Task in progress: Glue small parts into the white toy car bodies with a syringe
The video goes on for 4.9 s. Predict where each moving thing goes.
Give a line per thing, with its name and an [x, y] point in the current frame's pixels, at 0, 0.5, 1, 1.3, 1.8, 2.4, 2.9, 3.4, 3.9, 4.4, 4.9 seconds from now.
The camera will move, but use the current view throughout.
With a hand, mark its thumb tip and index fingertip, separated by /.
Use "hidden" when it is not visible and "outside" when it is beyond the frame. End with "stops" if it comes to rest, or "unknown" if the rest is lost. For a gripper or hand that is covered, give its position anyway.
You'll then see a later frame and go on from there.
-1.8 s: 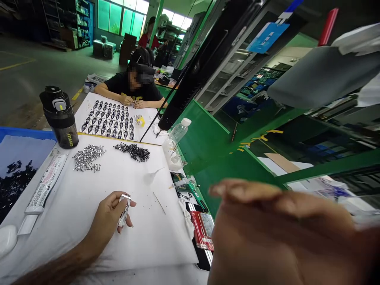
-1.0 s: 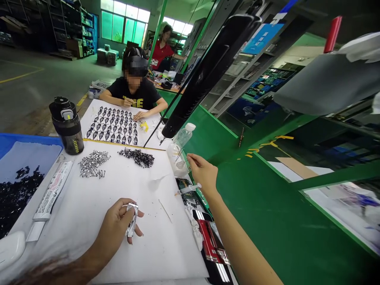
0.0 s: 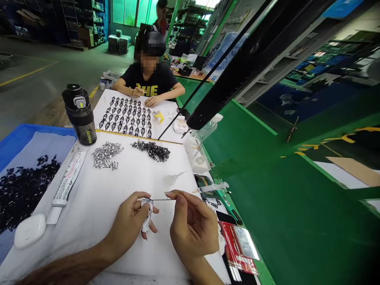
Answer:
white toy car body: [146, 215] [147, 215] [147, 216] [146, 215] [146, 216] [144, 217] [146, 216] [154, 213] stops
thin metal needle tool: [164, 199] [164, 200] [252, 184] [240, 164] [221, 153] hidden hidden hidden hidden hidden hidden
clear plastic syringe: [213, 188] [213, 188] [213, 188] [213, 188] [213, 188] [210, 186] [223, 188] [180, 184] [189, 200] [184, 200] [185, 201]
left hand: [152, 200]/[151, 198] [151, 200]/[152, 199] [150, 200]/[153, 203] [150, 202]/[153, 204] [151, 204]/[155, 209] [149, 203]/[153, 207] [151, 199]/[154, 199] [152, 197]/[157, 195] stops
right hand: [177, 200]/[185, 193] [177, 198]/[187, 192] [300, 192]/[306, 192] [271, 157]/[273, 157] [241, 146]/[240, 147] [207, 186]/[210, 179] [225, 179]/[217, 182] [207, 167]/[183, 182] [200, 182]/[185, 196] [192, 183]/[178, 196] [195, 184]/[180, 197]

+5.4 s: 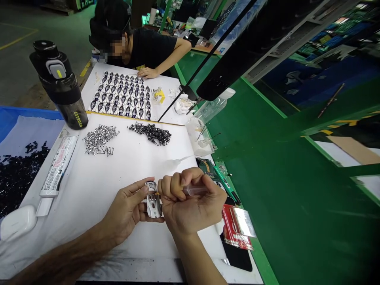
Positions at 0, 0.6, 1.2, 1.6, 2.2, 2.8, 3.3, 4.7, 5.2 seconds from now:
white toy car body: [153, 199] [152, 199] [151, 197] [152, 198] [152, 198] [149, 196] [150, 198] [145, 196] [146, 198]
clear plastic syringe: [193, 190] [238, 201] [200, 195] [192, 192] [191, 192] [208, 194] [189, 179] stops
red and silver packet: [239, 226] [239, 226] [239, 226] [239, 226] [239, 226] [239, 226] [250, 230] [244, 185] [244, 185]
left hand: [152, 183]/[157, 179] [148, 186]/[152, 177] [148, 185]/[153, 176] [149, 185]/[154, 176] [149, 184]/[155, 176] [150, 184]/[150, 175] [152, 190]/[148, 176] [144, 190]/[147, 176] [146, 189]/[150, 178]
right hand: [208, 171]/[187, 187] [268, 187]/[227, 182] [219, 179]/[199, 192] [206, 175]/[190, 190] [205, 175]/[189, 191] [244, 182]/[207, 186] [239, 219]/[246, 212] unknown

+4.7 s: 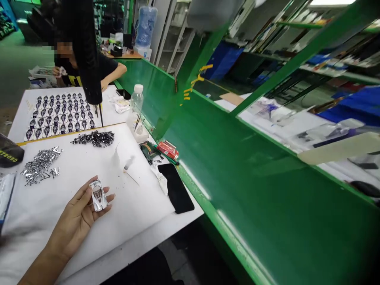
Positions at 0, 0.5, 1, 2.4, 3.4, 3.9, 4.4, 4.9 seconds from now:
white toy car body: [98, 196] [97, 196] [95, 197] [101, 197] [102, 196] [99, 194] [98, 195] [90, 187]
small black plastic part: hidden hidden hidden hidden hidden [113, 143] [104, 153] [85, 176]
left hand: [94, 191]/[96, 178] [94, 188]/[98, 178] [92, 192]/[95, 175] [101, 192]/[98, 178] [97, 187]/[99, 178] [92, 185]/[99, 176] [91, 184]/[99, 176] [81, 182]/[86, 171]

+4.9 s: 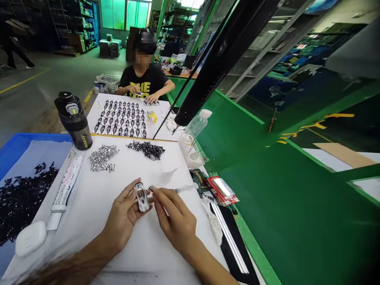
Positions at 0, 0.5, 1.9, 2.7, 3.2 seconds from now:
white toy car body: [142, 197] [142, 195] [161, 218] [157, 207] [155, 206]
small black plastic part: [150, 188] [143, 194] [161, 216] [157, 205] [155, 204]
left hand: [137, 189]/[139, 179] [139, 189]/[139, 178] [156, 222]/[155, 215] [150, 211]/[153, 200] [147, 209]/[148, 199]
right hand: [161, 199]/[154, 191] [150, 204]/[144, 198] [166, 218]/[165, 216] [162, 212]/[162, 208] [157, 213]/[160, 204]

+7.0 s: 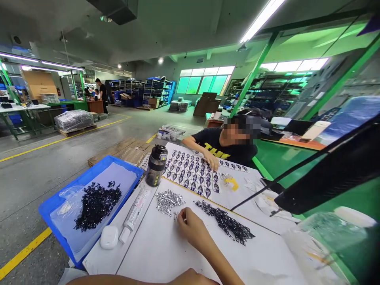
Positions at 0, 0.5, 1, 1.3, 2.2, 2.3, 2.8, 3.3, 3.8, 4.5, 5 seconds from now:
small silver pin part: [178, 215] [186, 218] [219, 249] [223, 267] hidden hidden hidden hidden hidden hidden hidden
right hand: [180, 213]/[180, 217] [190, 220]/[188, 216] [226, 255]/[222, 251] [233, 272]/[229, 274] outside/[253, 271] [245, 283]/[258, 265] outside/[255, 268] outside outside outside outside

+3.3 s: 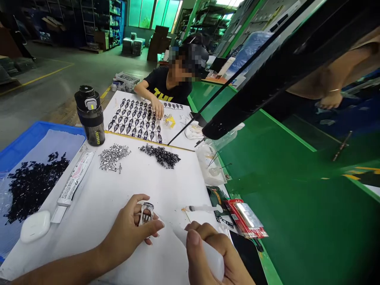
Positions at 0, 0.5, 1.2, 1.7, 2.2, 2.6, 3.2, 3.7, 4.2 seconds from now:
white toy car body: [146, 215] [146, 214] [145, 215] [145, 214] [144, 216] [146, 227] stops
thin metal needle tool: hidden hidden hidden hidden hidden hidden [224, 157] [220, 190] [166, 212]
translucent squeeze glue bottle: [205, 255] [193, 243] [196, 250] [194, 252] [181, 199] [161, 194] stops
left hand: [161, 218]/[150, 199] [161, 217]/[150, 200] [161, 219]/[150, 200] [161, 218]/[149, 199] [157, 214]/[149, 202] [154, 216]/[152, 213] [158, 221]/[154, 211] stops
right hand: [188, 228]/[201, 261] [179, 218]/[180, 244] [180, 221]/[180, 246] [180, 224]/[180, 242] [185, 198]/[180, 194] [178, 215]/[185, 197] [225, 159]/[228, 158] [273, 204]/[288, 190] [178, 214]/[185, 206]

